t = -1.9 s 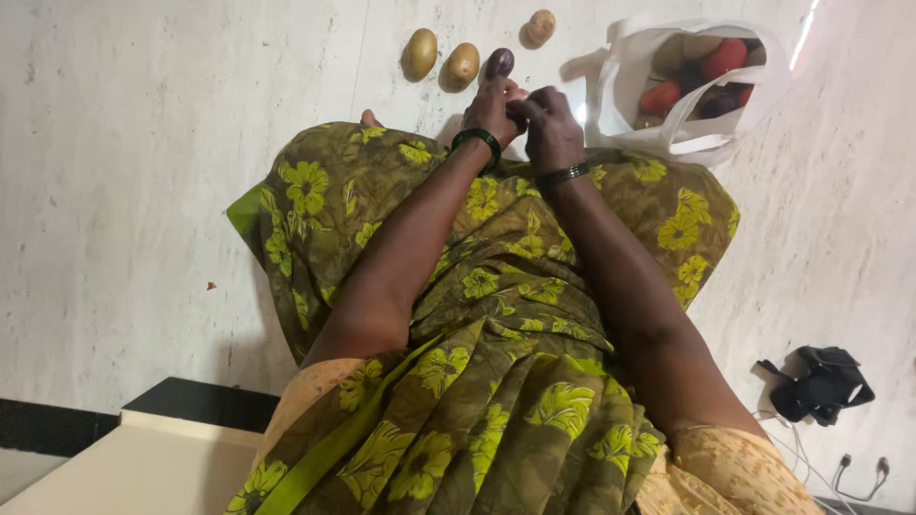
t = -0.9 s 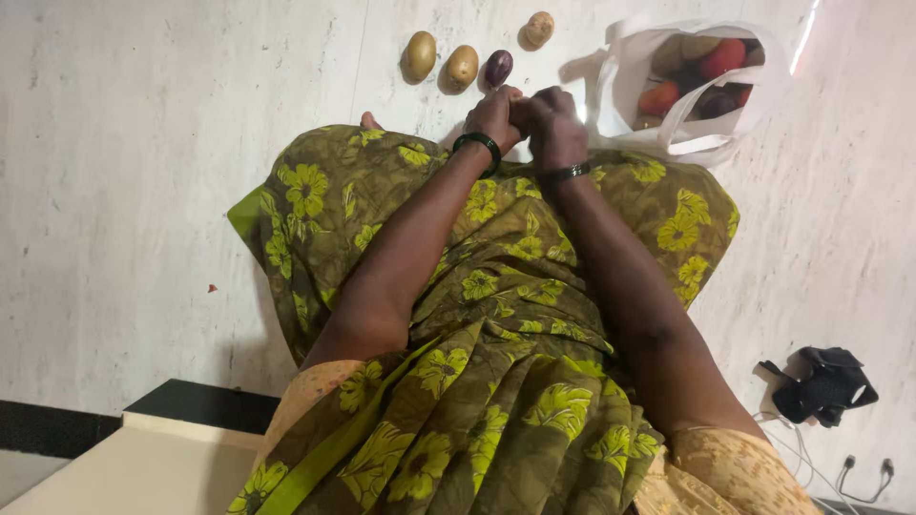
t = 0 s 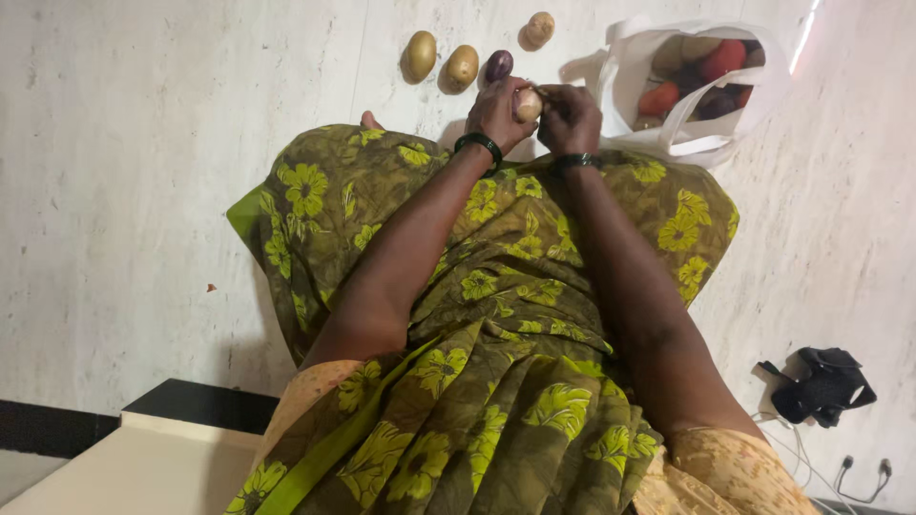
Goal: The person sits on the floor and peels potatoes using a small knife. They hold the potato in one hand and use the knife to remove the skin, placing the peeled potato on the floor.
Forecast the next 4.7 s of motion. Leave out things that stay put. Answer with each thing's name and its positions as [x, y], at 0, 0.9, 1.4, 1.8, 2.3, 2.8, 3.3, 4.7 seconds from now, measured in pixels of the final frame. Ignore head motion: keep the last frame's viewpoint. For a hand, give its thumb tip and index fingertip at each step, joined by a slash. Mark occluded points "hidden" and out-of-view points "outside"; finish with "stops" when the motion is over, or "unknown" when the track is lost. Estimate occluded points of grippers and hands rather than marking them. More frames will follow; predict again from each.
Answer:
small knife: [537, 89] [515, 104] [549, 85] [546, 90] [540, 87] [530, 96] [514, 101] [545, 87]
right hand: [549, 104]/[542, 88] [529, 118]/[516, 106] [552, 99]/[552, 85] [547, 102]/[544, 94] [548, 104]/[544, 88] [543, 107]/[532, 90] [534, 113]/[526, 100] [556, 102]/[556, 91]

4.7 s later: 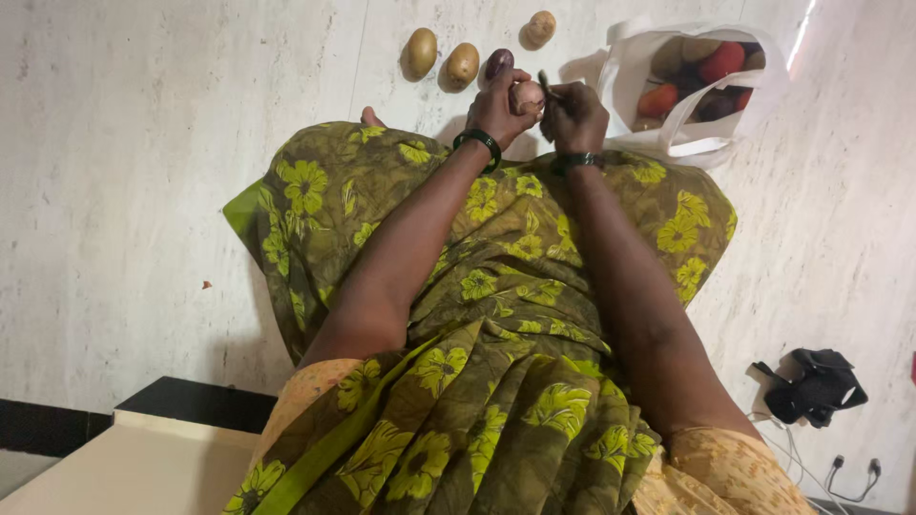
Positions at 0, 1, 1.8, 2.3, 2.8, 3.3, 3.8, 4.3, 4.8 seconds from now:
pale pinkish onion: [527, 97] [522, 103] [528, 106] [525, 100] [525, 102] [524, 108] [522, 105] [519, 115] [519, 115]
small knife: [545, 86] [528, 92] [544, 92] [546, 90] [540, 89] [535, 92] [535, 91] [518, 96] [528, 99]
left hand: [537, 117]/[524, 77] [536, 121]/[524, 86] [538, 125]/[523, 93] [538, 117]/[519, 87] [538, 119]/[519, 84] [536, 124]/[518, 90] [535, 121]/[521, 92] [534, 127]/[514, 99] [531, 127]/[513, 101]
right hand: [556, 101]/[556, 90] [547, 108]/[533, 94] [554, 105]/[545, 92] [549, 103]/[547, 90] [547, 102]/[542, 88] [545, 101]/[540, 88] [542, 107]/[540, 96] [538, 117]/[530, 102] [538, 111]/[532, 99]

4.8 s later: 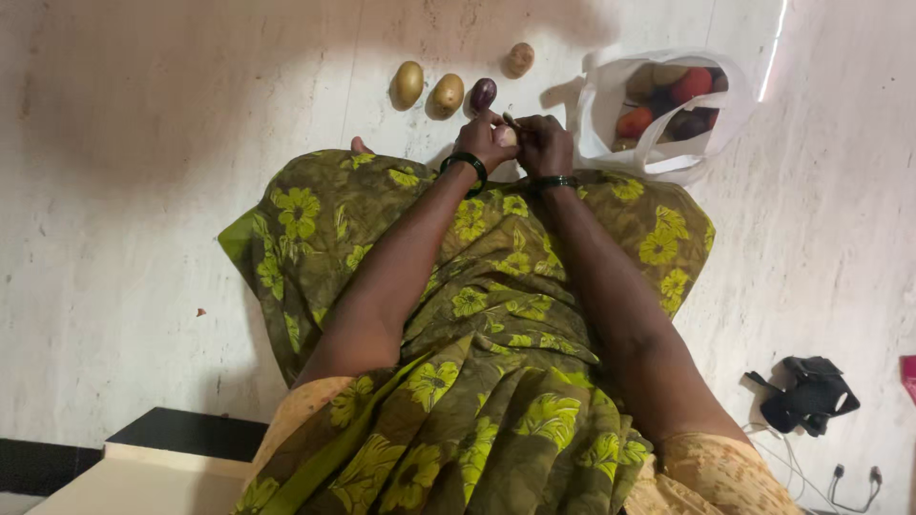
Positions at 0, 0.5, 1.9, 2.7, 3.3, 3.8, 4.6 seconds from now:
left hand: [517, 149]/[499, 124] [522, 151]/[509, 113] [509, 149]/[501, 86] [520, 150]/[499, 78] [521, 138]/[498, 112] stops

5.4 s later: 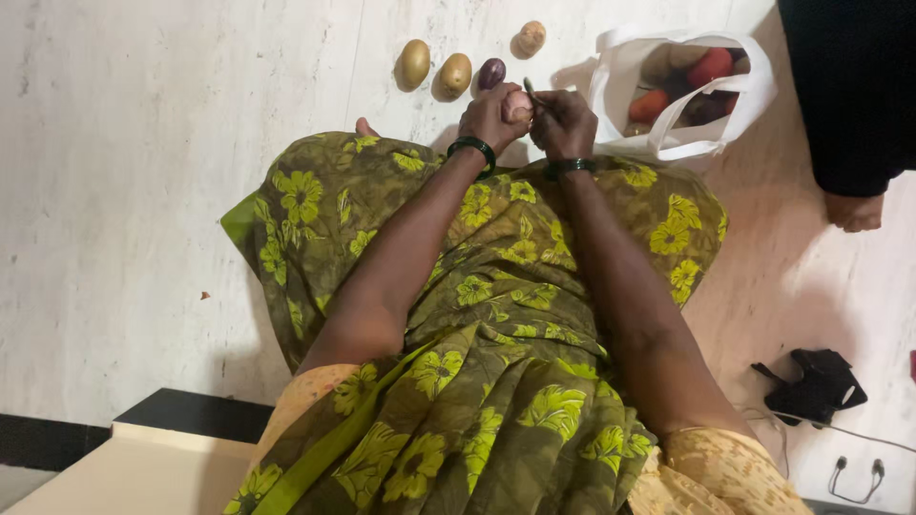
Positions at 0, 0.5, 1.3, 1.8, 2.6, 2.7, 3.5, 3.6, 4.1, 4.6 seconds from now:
small knife: [531, 92] [532, 92] [518, 97] [513, 100] [532, 97] [535, 96] [520, 105] [518, 106] hidden hidden
right hand: [538, 105]/[534, 97] [541, 106]/[537, 95] [537, 116]/[525, 102] [540, 118]/[525, 104] [545, 113]/[539, 98] [548, 110]/[538, 97] [532, 127]/[517, 113] [540, 117]/[528, 104] [531, 124]/[519, 110] [528, 124]/[517, 112]

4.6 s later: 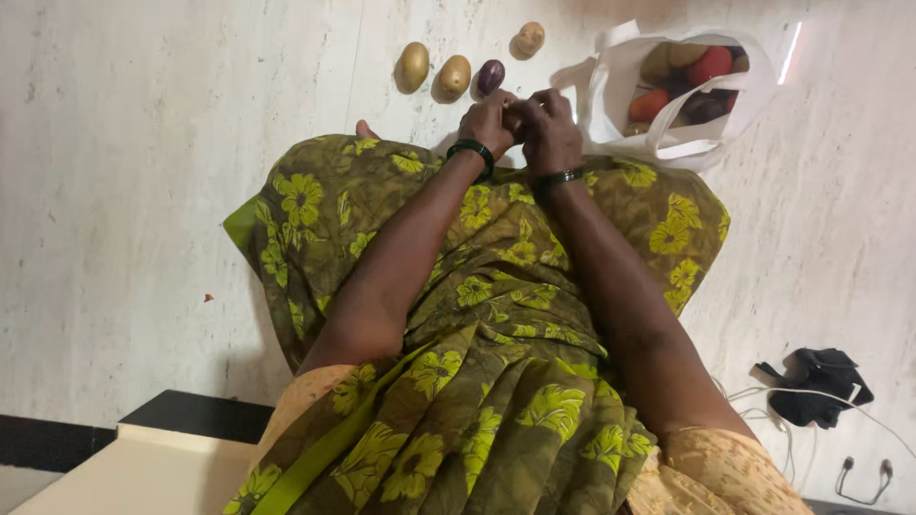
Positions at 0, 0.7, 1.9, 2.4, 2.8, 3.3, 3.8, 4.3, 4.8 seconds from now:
small knife: hidden [533, 98] [516, 113] [523, 109] [533, 108] stops
left hand: [527, 133]/[514, 104] [529, 134]/[519, 95] [523, 133]/[518, 105] [522, 131]/[516, 97] [526, 139]/[518, 90] [525, 135]/[517, 81] [526, 134]/[512, 104] stops
right hand: [529, 123]/[518, 112] [543, 109]/[539, 93] [535, 128]/[523, 112] [532, 123]/[524, 112] [537, 117]/[533, 102] stops

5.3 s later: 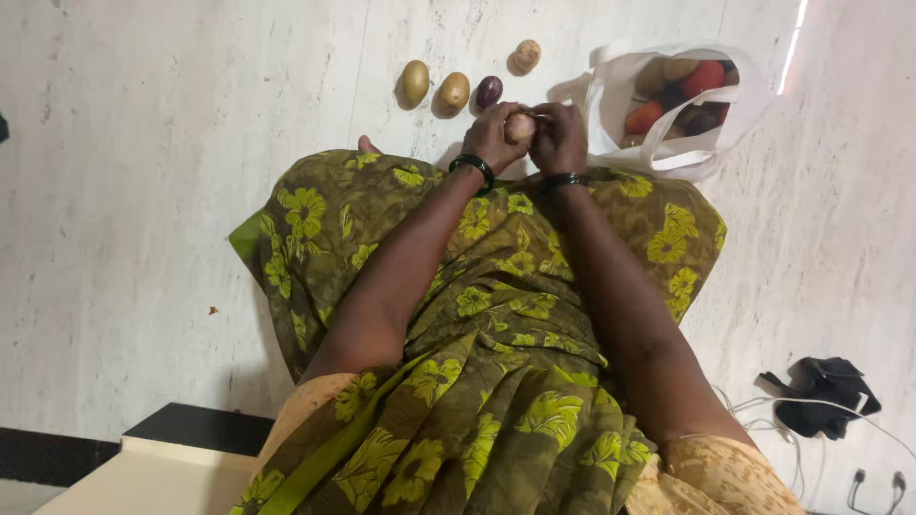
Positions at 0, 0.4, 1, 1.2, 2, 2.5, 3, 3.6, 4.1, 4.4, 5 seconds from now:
small knife: [532, 114] [534, 116] [537, 119] [538, 120] [537, 115] [546, 117] [540, 122] [544, 120] [533, 119] [509, 127] [507, 125]
left hand: [529, 142]/[519, 110] [528, 142]/[517, 113] [526, 141]/[515, 84] [522, 140]/[516, 84] [534, 143]/[509, 82] [534, 139]/[525, 104] [532, 146]/[522, 113] [531, 145]/[518, 114] [528, 149]/[521, 118] [524, 141]/[513, 118] [526, 145]/[512, 117]
right hand: [544, 128]/[536, 109] [528, 135]/[517, 122] [530, 142]/[518, 128] [541, 133]/[535, 116] [548, 126]/[539, 111] [550, 132]/[544, 112] [543, 132]/[538, 117] [543, 133]/[542, 116] [540, 130]/[536, 117] [527, 142]/[517, 133] [530, 134]/[525, 126]

